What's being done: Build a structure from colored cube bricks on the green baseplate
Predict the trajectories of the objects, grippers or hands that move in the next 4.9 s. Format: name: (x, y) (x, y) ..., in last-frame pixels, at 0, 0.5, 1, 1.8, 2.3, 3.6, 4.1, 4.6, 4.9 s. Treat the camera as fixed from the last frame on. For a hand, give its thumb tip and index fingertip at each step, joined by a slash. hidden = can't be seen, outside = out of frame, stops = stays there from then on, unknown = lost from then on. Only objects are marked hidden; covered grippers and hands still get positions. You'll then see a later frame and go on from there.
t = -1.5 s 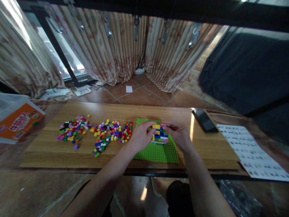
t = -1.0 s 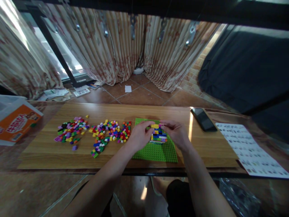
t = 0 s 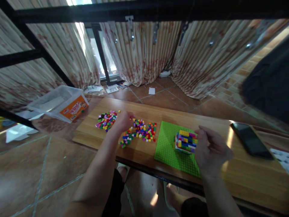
magenta brick: hidden hidden hidden (162, 131) (167, 132) (195, 134) (193, 134) stops
blue brick: hidden hidden hidden (164, 129) (168, 128) (165, 118) (168, 119) (169, 120) (169, 122)
orange brick: hidden hidden hidden (161, 129) (164, 128) (164, 120) (165, 121) (166, 122) (166, 124)
left hand: (132, 121)/(136, 119) (134, 126)/(140, 123) (144, 127)/(145, 128) (164, 131)/(164, 131) (168, 133)/(165, 131) (165, 124)/(166, 118) (167, 124)/(168, 119) (168, 125)/(169, 120) (169, 126)/(169, 121)
right hand: (201, 132)/(200, 128) (168, 136)/(165, 133) (164, 135)/(160, 133) (163, 133)/(164, 126) (164, 134)/(168, 126) (200, 134)/(198, 134) (195, 136)/(195, 135) (193, 134)/(191, 132) (193, 133)/(191, 132)

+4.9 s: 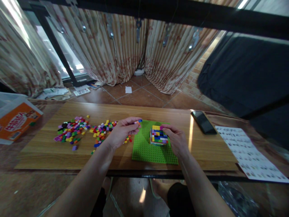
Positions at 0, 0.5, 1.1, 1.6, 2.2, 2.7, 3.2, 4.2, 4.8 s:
blue brick: (140, 121) (144, 122) (153, 130) (171, 125) (166, 128) (166, 128) (166, 129) (165, 129) hidden
orange brick: (138, 123) (142, 125) hidden hidden hidden hidden hidden hidden (151, 130)
left hand: (140, 125)/(141, 120) (144, 127)/(145, 122) (153, 132)/(153, 132) (146, 126)/(144, 128) (146, 127)/(144, 128) (150, 130)/(150, 130) (151, 131)/(150, 131) (153, 132)/(152, 133) (153, 131)/(154, 127)
right hand: (163, 127)/(161, 126) (169, 124)/(168, 121) (153, 132)/(150, 131) (172, 124)/(172, 123) (168, 129)/(164, 127) (168, 130)/(165, 125) (168, 127)/(166, 124) (165, 128)/(164, 125) (155, 134)/(154, 127)

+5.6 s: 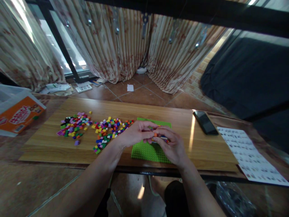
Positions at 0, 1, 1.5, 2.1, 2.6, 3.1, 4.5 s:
orange brick: (155, 134) (158, 132) (182, 123) (175, 128) (166, 129) stops
left hand: (158, 136)/(162, 129) (161, 131)/(159, 137) (145, 123)/(143, 127) (148, 119)/(146, 124) (153, 124)/(150, 129) (152, 124)/(149, 129) (141, 125)/(141, 125)
right hand: (154, 138)/(152, 135) (157, 135)/(155, 131) (180, 125)/(181, 121) (177, 127)/(174, 128) (169, 130)/(166, 131) (167, 130)/(168, 129) (186, 122)/(181, 124)

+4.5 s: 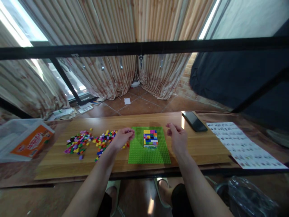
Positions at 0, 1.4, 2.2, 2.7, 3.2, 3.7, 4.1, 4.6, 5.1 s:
green and yellow brick piece: hidden hidden hidden (122, 194) outside outside outside outside outside
lime green brick: hidden hidden hidden (119, 201) outside outside outside outside outside
left hand: (134, 133)/(135, 133) (112, 159)/(113, 148) (102, 161)/(103, 156) (121, 207)/(123, 186) outside outside outside outside outside
right hand: (170, 124)/(168, 126) outside (157, 209)/(157, 202) (152, 208)/(149, 196) outside outside outside outside outside

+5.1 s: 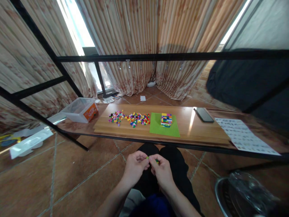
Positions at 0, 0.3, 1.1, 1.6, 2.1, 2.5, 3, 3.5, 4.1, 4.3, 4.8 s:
lime green brick: (147, 158) (144, 153) hidden hidden (134, 139) hidden hidden hidden hidden hidden hidden
light purple brick: hidden hidden hidden hidden (139, 115) (152, 135) (163, 136) (174, 133) (173, 116) stops
left hand: (152, 159)/(148, 160) (147, 153)/(145, 154) (137, 141)/(137, 143) (138, 146)/(138, 147) (135, 139)/(136, 138) (152, 137)/(152, 135) (164, 136)/(163, 135) (176, 131)/(173, 131) (163, 116)/(163, 116) stops
right hand: (149, 156)/(149, 162) (148, 143)/(148, 147) (139, 125)/(137, 125) (135, 117)/(135, 118) (138, 117)/(137, 117) (155, 134)/(155, 134) (163, 135)/(162, 134) (175, 133)/(173, 132) (173, 116)/(174, 117) (171, 116)/(170, 116) (171, 117)/(172, 115)

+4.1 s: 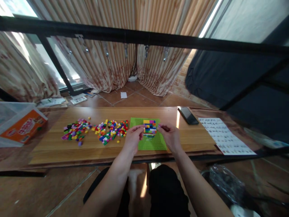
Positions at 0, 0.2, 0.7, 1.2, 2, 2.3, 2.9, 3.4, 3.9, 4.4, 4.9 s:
left hand: (145, 127)/(146, 127) (147, 127)/(147, 127) (146, 126)/(146, 126) (146, 126)/(146, 126) (145, 126)/(146, 126) (145, 127)/(147, 126) (147, 127)/(148, 126) (145, 124)/(147, 126) (149, 132)/(152, 125) (152, 133)/(155, 128) (154, 136)/(155, 133)
right hand: (157, 126)/(159, 125) (155, 125)/(154, 124) (155, 126)/(157, 123) (155, 125)/(156, 123) (155, 125)/(157, 123) (154, 125)/(157, 123) (154, 125)/(154, 121) (154, 125)/(155, 120) (151, 133)/(150, 129) (151, 135)/(150, 133) (155, 137)/(156, 135)

